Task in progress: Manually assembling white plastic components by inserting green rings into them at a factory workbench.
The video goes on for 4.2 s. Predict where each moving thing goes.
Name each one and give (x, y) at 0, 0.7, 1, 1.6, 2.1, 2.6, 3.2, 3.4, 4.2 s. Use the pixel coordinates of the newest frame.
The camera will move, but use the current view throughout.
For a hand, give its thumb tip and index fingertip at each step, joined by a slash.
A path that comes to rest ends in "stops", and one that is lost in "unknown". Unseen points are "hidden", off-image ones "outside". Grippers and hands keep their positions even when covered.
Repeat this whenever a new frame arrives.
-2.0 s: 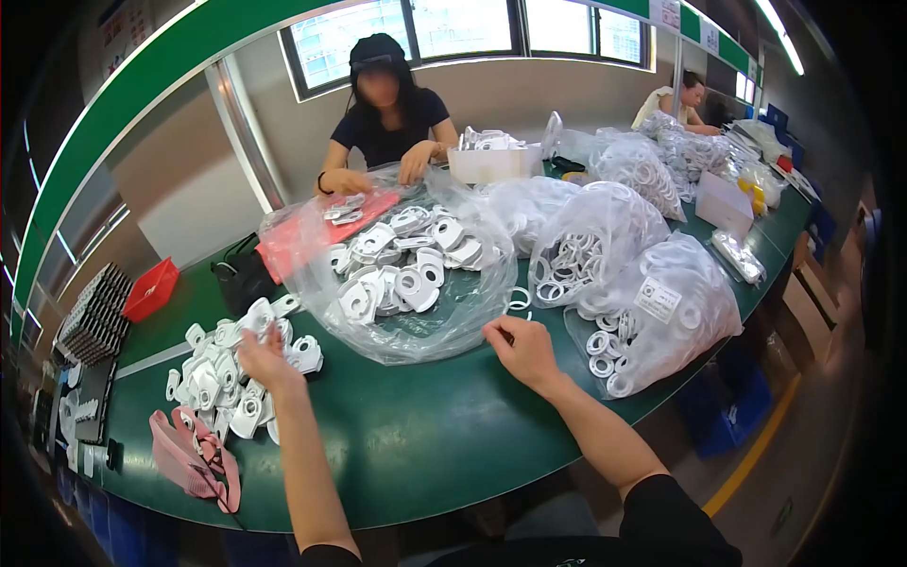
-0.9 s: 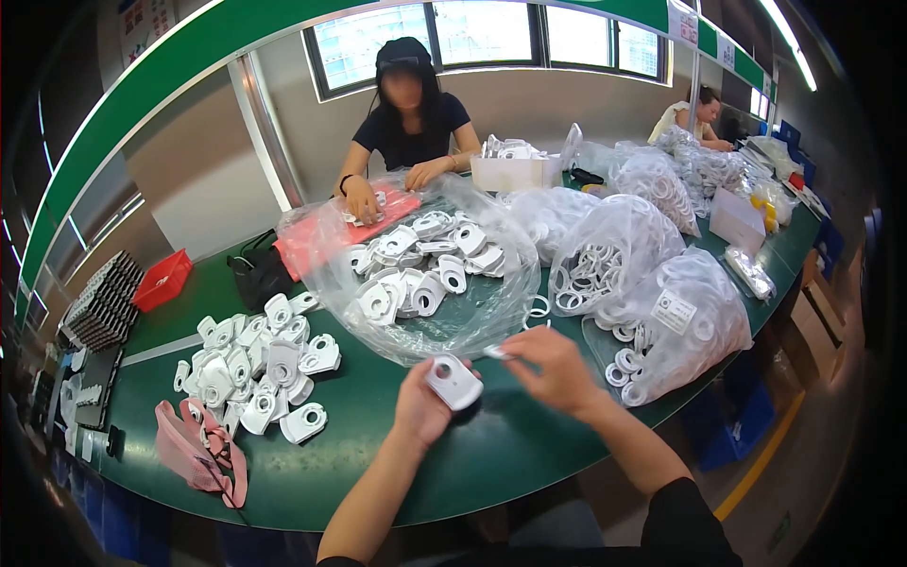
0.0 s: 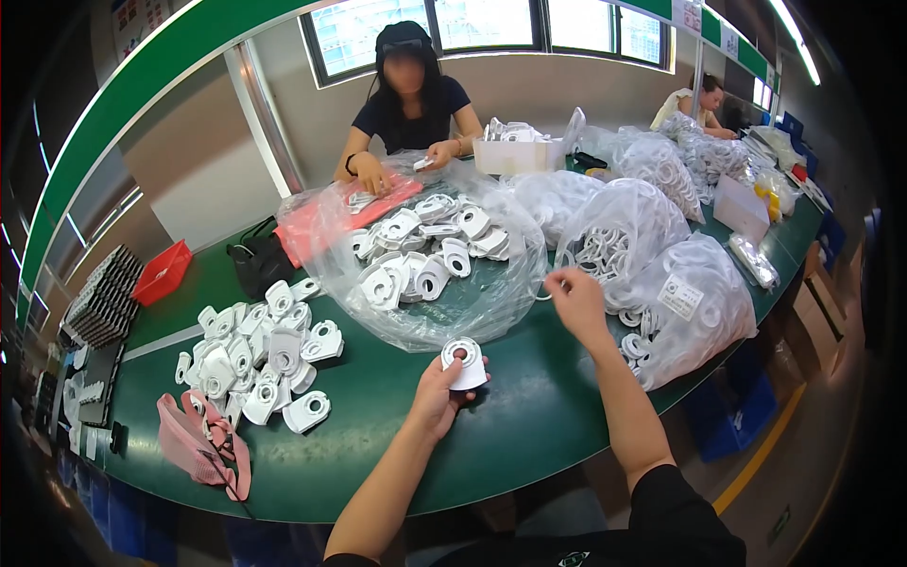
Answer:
white plastic plate with hole: (463, 366) (459, 360) (459, 360) (463, 365) (476, 374) (471, 371) (481, 376) (477, 377) (460, 365)
wide white plastic ring: (461, 354) (456, 346) (454, 345) (462, 351) (478, 363) (470, 356) (474, 373) (469, 372) (455, 352)
thin white split ring: (558, 282) (457, 342) (453, 346) (462, 349) (478, 361) (470, 354) (474, 371) (469, 371) (454, 352)
left hand: (455, 353)/(470, 349) (449, 365)/(462, 343) (451, 369)/(458, 340) (465, 364)/(470, 349) (478, 368)/(477, 356) (457, 357)/(462, 363) (464, 359)/(464, 370) (459, 357)/(459, 362) (457, 370)/(448, 347)
right hand: (545, 292)/(550, 289) (486, 361)/(476, 355) (488, 362)/(475, 357) (488, 368)/(476, 362) (483, 348)/(477, 347) (476, 343)/(472, 344) (477, 356)/(471, 355) (475, 354)/(470, 354) (481, 361)/(474, 345)

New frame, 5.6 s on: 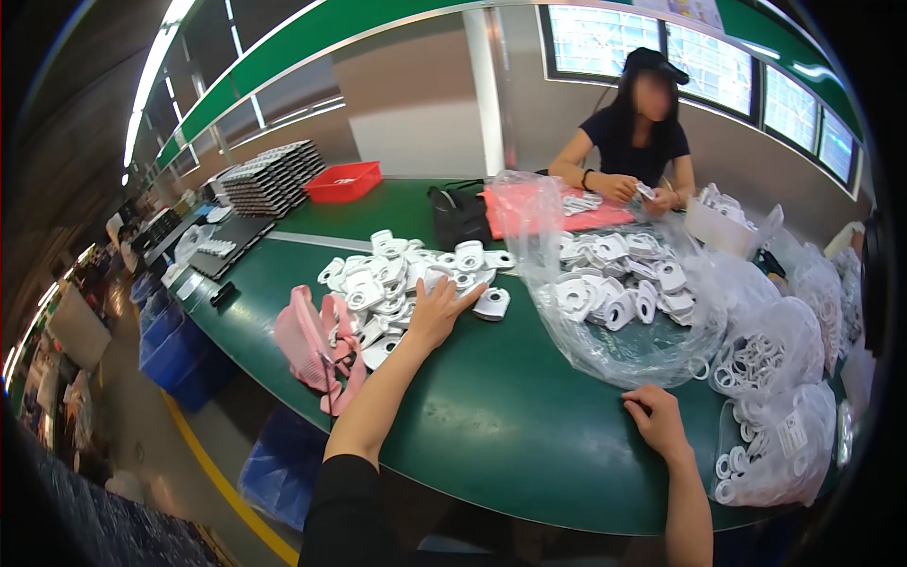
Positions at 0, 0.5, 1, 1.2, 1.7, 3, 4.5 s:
pile of white plastic plates: (404, 286) (405, 291) (394, 283) (398, 277) (400, 280) (352, 266) (298, 260)
left hand: (454, 303)/(484, 283) (345, 294)/(341, 279) (317, 313)/(309, 309) (346, 288)/(332, 267) (417, 342)/(413, 292) (398, 280)/(408, 266) (340, 241)/(334, 223)
right hand: (631, 407)/(630, 398) (605, 413)/(608, 393) (374, 365)/(365, 338) (375, 335)/(374, 309) (462, 290)/(475, 267) (492, 313)/(495, 299) (492, 314)/(493, 300)

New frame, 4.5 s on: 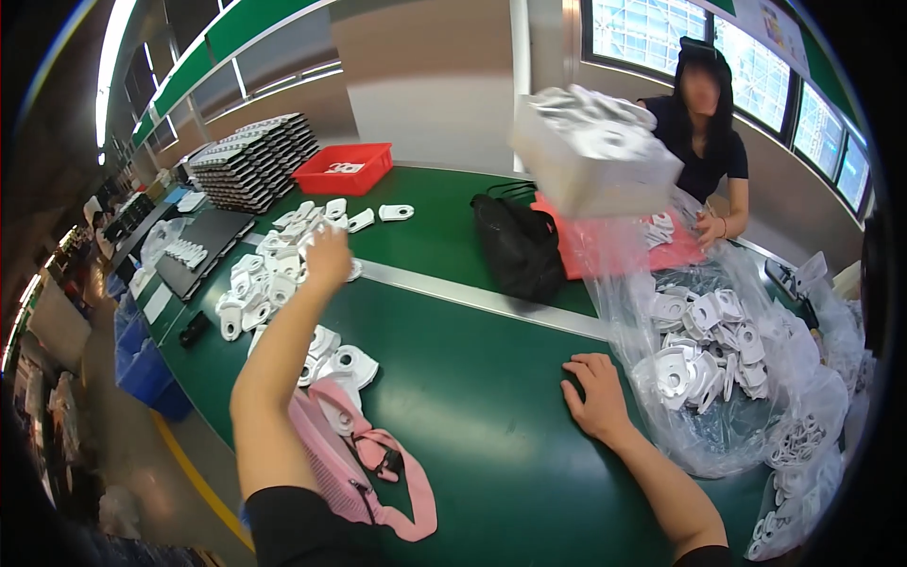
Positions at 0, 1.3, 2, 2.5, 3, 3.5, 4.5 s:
pile of white plastic plates: (291, 276) (321, 278) (336, 261) (326, 262) (291, 271) (309, 262) (351, 308)
left hand: (349, 259)/(339, 232) (333, 369)/(329, 328) (475, 281)/(474, 252) (440, 252)/(430, 234) (326, 260)/(331, 238) (423, 349)/(424, 310) (674, 384)/(667, 332)

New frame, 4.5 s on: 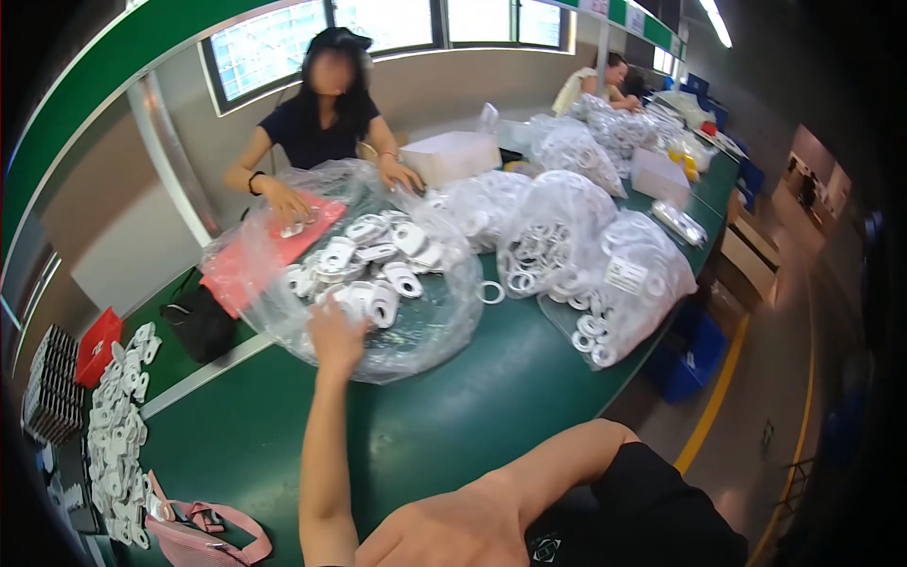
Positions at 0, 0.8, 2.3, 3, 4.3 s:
white plastic plate with hole: hidden (430, 362) (447, 394) (451, 401) (440, 388)
thin white split ring: (490, 292) (490, 292) (490, 292) (490, 292) (432, 374)
left hand: (370, 322)/(331, 293) (423, 363)/(412, 346) (411, 384)/(441, 367) (433, 388)/(444, 376) (449, 396)/(434, 369)
right hand: outside (596, 302)/(597, 283) (440, 365)/(429, 361) (441, 372)/(435, 362) (450, 364)/(447, 369)

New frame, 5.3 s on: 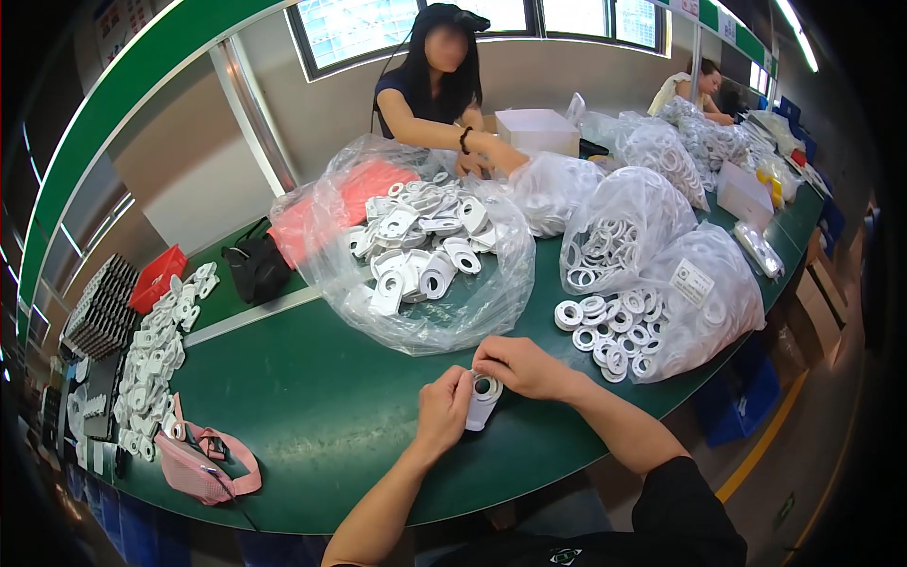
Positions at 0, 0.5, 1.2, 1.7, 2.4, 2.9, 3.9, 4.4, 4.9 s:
white plastic plate with hole: (480, 398) (475, 364) (475, 385) (472, 372) (297, 380) (271, 388) stops
wide white plastic ring: (483, 386) (469, 357) (461, 379) (469, 363) hidden hidden hidden hidden hidden
thin white split ring: (483, 384) (469, 356) (461, 378) (469, 362) hidden hidden hidden hidden hidden
white plastic plate with hole: hidden hidden hidden hidden (388, 293) (391, 281) (477, 384) stops
wide white plastic ring: (567, 315) (567, 315) (567, 315) (567, 315) (568, 313) (571, 274) (476, 368) stops
handful of thin white rings: hidden hidden hidden hidden hidden (614, 241) (599, 251) (580, 255) (555, 283)
left hand: (471, 374)/(471, 380) (470, 370)/(466, 360) (456, 364)/(454, 371) (483, 382)/(459, 349) (300, 376)/(271, 356) (395, 292)/(375, 270) (465, 362)/(481, 361) stops
right hand: (480, 367)/(480, 365) (484, 344)/(476, 345) (473, 367)/(470, 365) (471, 367)/(474, 358) (563, 325)/(569, 296) (549, 287)/(561, 259) (611, 252)/(620, 224) (555, 285)/(550, 273) (567, 270)/(566, 239)

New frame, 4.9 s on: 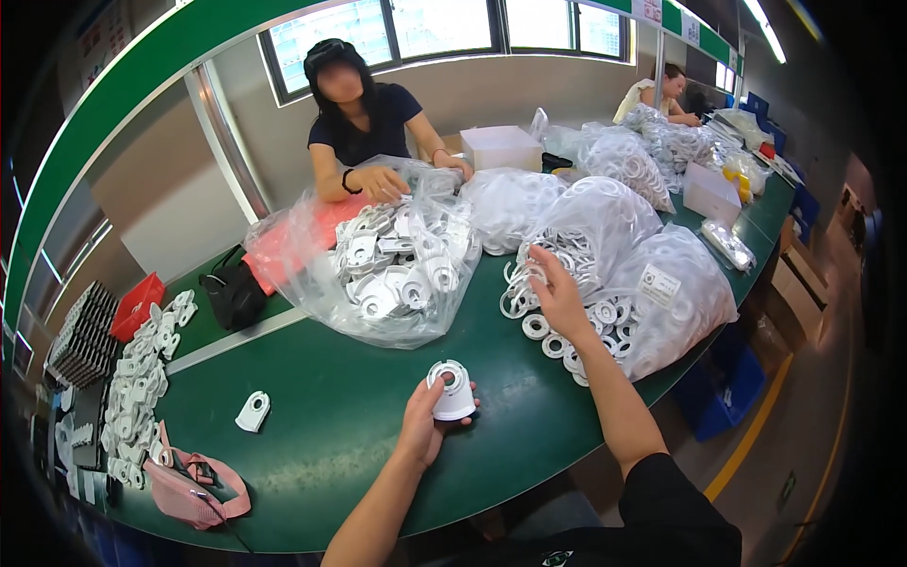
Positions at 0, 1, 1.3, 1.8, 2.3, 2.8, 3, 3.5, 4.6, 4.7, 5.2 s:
white plastic plate with hole: (451, 391) (441, 381) (441, 379) (443, 382) (442, 384) (444, 388) (457, 395) (465, 409) (463, 394) (451, 387) (452, 379)
wide white plastic ring: (448, 377) (437, 369) (438, 367) (440, 369) (440, 371) (444, 374) (460, 382) (466, 395) (451, 395) (438, 380) (445, 369)
thin white split ring: hidden (480, 312) (439, 361) (441, 367) (440, 370) (444, 373) (460, 381) (467, 395) (451, 394) (439, 378) (446, 369)
left hand: (440, 378)/(455, 373) (450, 398)/(443, 364) (447, 397)/(440, 362) (444, 387)/(443, 362) (442, 382)/(444, 364) (451, 387)/(446, 365) (464, 395)/(460, 377) (449, 385)/(451, 391) (435, 379)/(435, 389) (430, 373)/(433, 376) (453, 390)/(437, 367)
right hand: (533, 282)/(530, 252) (485, 339)/(481, 328) (466, 377)/(451, 372) (471, 379)/(455, 379) (474, 384)/(454, 383) (465, 377)/(452, 370) (459, 369)/(452, 367) (460, 376)/(457, 373) (452, 378)/(446, 378) (450, 367)/(443, 367) (453, 377)/(455, 360)

